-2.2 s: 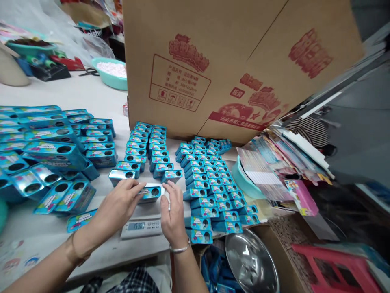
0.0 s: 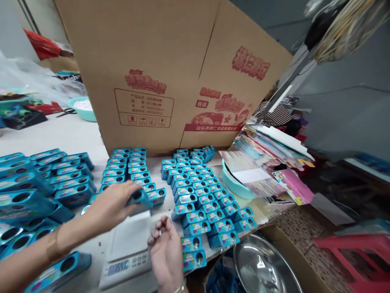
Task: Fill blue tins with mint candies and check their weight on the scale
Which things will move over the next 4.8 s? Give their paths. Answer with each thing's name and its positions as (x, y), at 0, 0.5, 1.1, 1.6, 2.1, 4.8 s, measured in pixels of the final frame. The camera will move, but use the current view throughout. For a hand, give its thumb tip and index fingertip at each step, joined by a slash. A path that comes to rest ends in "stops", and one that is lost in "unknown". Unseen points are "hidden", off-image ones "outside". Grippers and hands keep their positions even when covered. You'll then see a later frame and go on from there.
blue candy tin: (138, 200) (158, 152) stops
blue candy tin: hidden hidden hidden (123, 229) (118, 233) (104, 243)
blue candy tin: hidden hidden hidden (130, 233) (129, 239) (54, 290)
left hand: (139, 200)/(144, 189) (162, 151)/(165, 147) (167, 167)/(174, 154) (121, 232)/(141, 197) (113, 245)/(135, 224) outside

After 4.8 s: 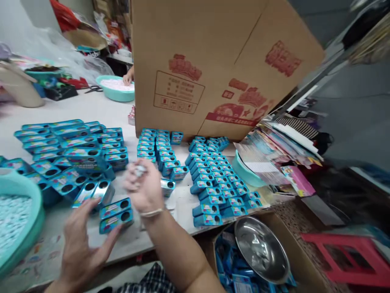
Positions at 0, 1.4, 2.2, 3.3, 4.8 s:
blue candy tin: (166, 187) (186, 176) (171, 184) (164, 183) (165, 184)
handful of white mint candies: (140, 171) (189, 184) (198, 187) (190, 175) (191, 174)
left hand: (118, 222)/(100, 198) (183, 182)/(184, 173) (168, 188)/(165, 180) (148, 200)/(145, 180) (169, 188)/(165, 172)
right hand: (137, 162)/(137, 164) (193, 177)/(193, 176) (201, 178)/(200, 179) (196, 164)/(191, 166) (197, 163)/(193, 165)

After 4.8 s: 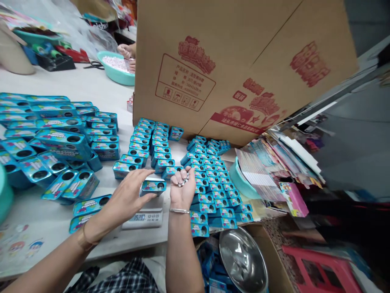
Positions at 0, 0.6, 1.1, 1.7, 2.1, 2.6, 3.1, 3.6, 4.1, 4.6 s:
blue candy tin: (153, 187) (153, 185) (157, 187) (161, 188) (161, 188) (156, 187) (181, 136) (176, 136) stops
blue candy tin: (83, 223) (83, 223) (83, 223) (83, 223) (83, 223) (83, 223) (83, 223) (83, 223) (83, 223) (104, 231)
handful of white mint candies: (184, 179) (174, 180) (177, 182) (187, 186) (198, 190) (202, 192) hidden hidden hidden hidden
left hand: (157, 192)/(156, 172) (158, 188)/(159, 176) (174, 186)/(173, 188) (169, 179)/(166, 179) (166, 181)/(162, 182) (156, 192)/(161, 185) (186, 137)/(186, 134) (169, 149)/(170, 136) (99, 223)/(107, 199) (97, 235)/(111, 219)
right hand: (193, 167)/(188, 170) (184, 166)/(178, 169) (187, 169)/(181, 174) (194, 175)/(194, 180) (203, 180)/(202, 184) (206, 181)/(206, 186) (228, 194)/(227, 197) (226, 195)/(230, 200) (190, 187)/(190, 194) (196, 191)/(195, 197)

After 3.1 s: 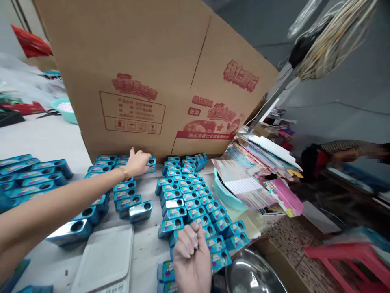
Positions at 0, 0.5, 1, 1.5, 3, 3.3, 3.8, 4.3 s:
blue candy tin: outside outside outside outside (145, 170) stops
handful of white mint candies: hidden hidden hidden hidden (136, 235) (134, 231) (126, 237) (146, 231)
left hand: (150, 166)/(151, 161) (119, 190)/(123, 173) outside outside outside outside/(63, 252) (109, 244)/(117, 234) (105, 240)/(108, 239)
right hand: (200, 225)/(198, 232) (199, 227)/(202, 235) (143, 237)/(140, 250) (154, 238)/(153, 248) (142, 214)/(139, 222) (142, 212)/(137, 219) (141, 214)/(132, 220) (156, 214)/(152, 218)

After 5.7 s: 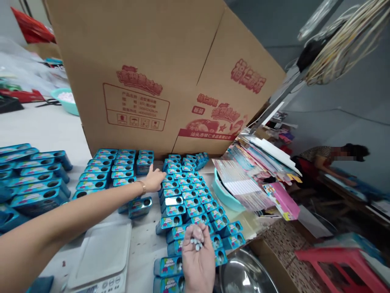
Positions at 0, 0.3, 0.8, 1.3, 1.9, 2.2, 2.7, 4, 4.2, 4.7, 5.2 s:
blue candy tin: hidden (146, 169) (100, 243) (101, 244) (101, 244) (101, 244) (118, 242) (107, 244) stops
handful of white mint candies: (197, 243) (192, 246) (144, 248) (147, 248) (116, 265) (132, 256) (141, 232) (152, 231) (159, 235) (154, 237) (144, 235)
left hand: (159, 183)/(165, 180) (138, 179)/(144, 168) (73, 259)/(91, 227) outside/(66, 282) outside (94, 267)/(93, 230) (107, 249)/(125, 234) (86, 266)/(87, 225) (26, 279)/(24, 236) outside/(18, 257) (100, 259)/(113, 242)
right hand: (204, 225)/(206, 231) (197, 226)/(202, 234) (149, 225)/(150, 232) (152, 227)/(152, 232) (130, 239)/(123, 248) (143, 233)/(138, 239) (152, 217)/(147, 219) (158, 212)/(156, 218) (164, 215)/(162, 222) (162, 214)/(160, 222) (155, 213)/(151, 218)

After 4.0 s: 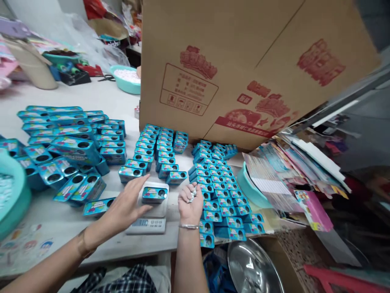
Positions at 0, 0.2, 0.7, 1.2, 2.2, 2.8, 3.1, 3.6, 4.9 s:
blue candy tin: (154, 195) (155, 194) (155, 194) (155, 194) (155, 194) (155, 194) (159, 192) (153, 193) (184, 148)
handful of white mint candies: (192, 195) (198, 198) (194, 199) (186, 195) (194, 198) (197, 200) (194, 198) (197, 198) (238, 220)
left hand: (150, 202)/(150, 176) (129, 195)/(125, 169) (121, 199)/(123, 181) (163, 200)/(169, 192) (167, 189)/(166, 189) (161, 183)/(163, 176) (170, 195)/(169, 183) (164, 192)/(166, 179) (196, 173)/(208, 163)
right hand: (197, 182)/(195, 186) (203, 186)/(202, 190) (201, 185)/(200, 189) (194, 183)/(192, 185) (200, 188)/(201, 189) (202, 189)/(205, 190) (200, 187)/(202, 189) (203, 189)/(205, 189) (243, 207)/(246, 213)

